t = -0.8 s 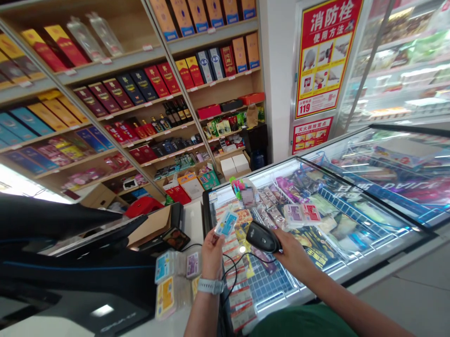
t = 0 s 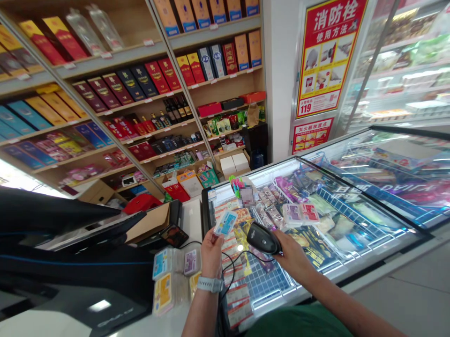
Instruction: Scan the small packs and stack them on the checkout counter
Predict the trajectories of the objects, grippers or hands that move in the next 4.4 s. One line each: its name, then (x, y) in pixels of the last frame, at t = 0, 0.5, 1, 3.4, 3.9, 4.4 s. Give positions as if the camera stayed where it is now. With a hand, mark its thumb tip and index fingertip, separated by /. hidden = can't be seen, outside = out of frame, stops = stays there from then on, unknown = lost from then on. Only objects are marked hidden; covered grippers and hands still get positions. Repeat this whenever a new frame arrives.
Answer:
black handheld barcode scanner: (263, 239) (263, 239) (266, 240) (293, 243) (287, 244) (281, 246)
small clear pack with blue label: (226, 223) (226, 223) (228, 223) hidden (278, 219) (278, 219)
right hand: (277, 251)/(268, 240) (279, 253)/(269, 239) (279, 253)/(271, 241) (301, 257)/(295, 243) (295, 258)/(289, 242) (289, 259)/(284, 247)

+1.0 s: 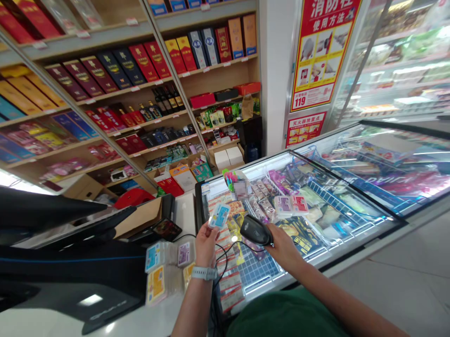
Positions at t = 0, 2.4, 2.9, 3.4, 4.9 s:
black handheld barcode scanner: (256, 231) (282, 233) (276, 234) (270, 236) (267, 239)
small clear pack with blue label: (219, 216) hidden (269, 211) stops
right hand: (268, 243)/(261, 232) (289, 246)/(284, 233) (283, 247)/(278, 232) (278, 249)/(273, 237) (277, 251)/(271, 241)

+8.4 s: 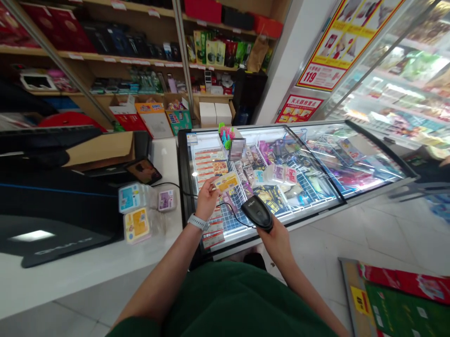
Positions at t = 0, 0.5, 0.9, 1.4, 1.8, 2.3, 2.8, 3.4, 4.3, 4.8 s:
black handheld barcode scanner: (257, 213) (255, 214) (253, 212) (254, 211) (252, 208) (249, 207) (249, 207) (249, 207) (257, 208) (264, 210)
small clear pack with yellow label: (226, 182) (225, 183) (220, 183) (220, 183) (220, 183) (219, 181) (220, 181) (219, 182) (241, 183) (257, 176)
left hand: (221, 190)/(218, 178) (221, 192)/(217, 180) (216, 191)/(213, 180) (217, 191)/(213, 181) (217, 190)/(213, 180) (216, 190)/(211, 181) (217, 189)/(212, 181) (216, 190)/(210, 184) (239, 190)/(234, 186) (256, 183)/(253, 181)
right hand: (262, 227)/(260, 220) (260, 228)/(259, 221) (258, 225)/(257, 219) (260, 225)/(259, 219) (263, 221)/(259, 210) (260, 219)/(255, 209) (260, 219)/(255, 209) (260, 220)/(255, 208) (266, 220)/(263, 210) (273, 222)/(269, 211)

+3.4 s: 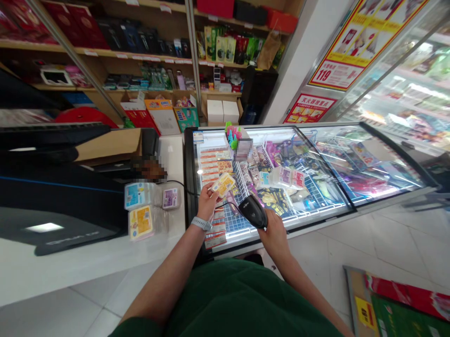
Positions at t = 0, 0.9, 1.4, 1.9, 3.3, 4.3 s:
black handheld barcode scanner: (253, 212) (262, 213) (269, 215) (269, 212) (269, 214) (259, 216)
small clear pack with yellow label: (224, 184) (244, 186) (262, 180) stops
left hand: (220, 191)/(214, 185) (243, 192)/(239, 188) (261, 185)/(258, 184) (266, 183)/(260, 181) (246, 191)/(246, 185) (182, 205)/(176, 192)
right hand: (264, 225)/(259, 213) (271, 226)/(267, 216) (277, 228)/(273, 217) (280, 226)/(275, 215) (276, 226)/(274, 219) (268, 230)/(264, 218)

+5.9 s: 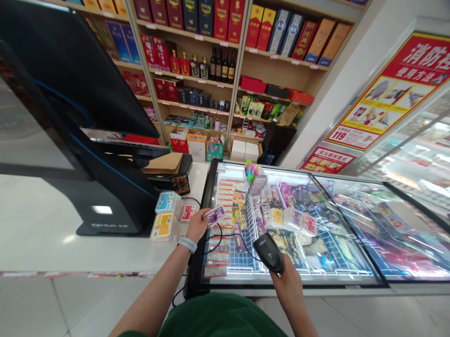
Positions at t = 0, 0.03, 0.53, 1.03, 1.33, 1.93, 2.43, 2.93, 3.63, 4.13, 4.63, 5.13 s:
small clear pack with purple label: (215, 215) (215, 216) hidden hidden hidden (205, 223) (216, 217) (222, 213) (232, 213) stops
left hand: (207, 217)/(211, 211) (207, 219)/(211, 212) (208, 224)/(213, 222) (220, 227)/(214, 218) (218, 232)/(211, 217) (200, 231)/(200, 225) (213, 226)/(210, 215) (218, 222)/(215, 214) (225, 219)/(224, 210) stops

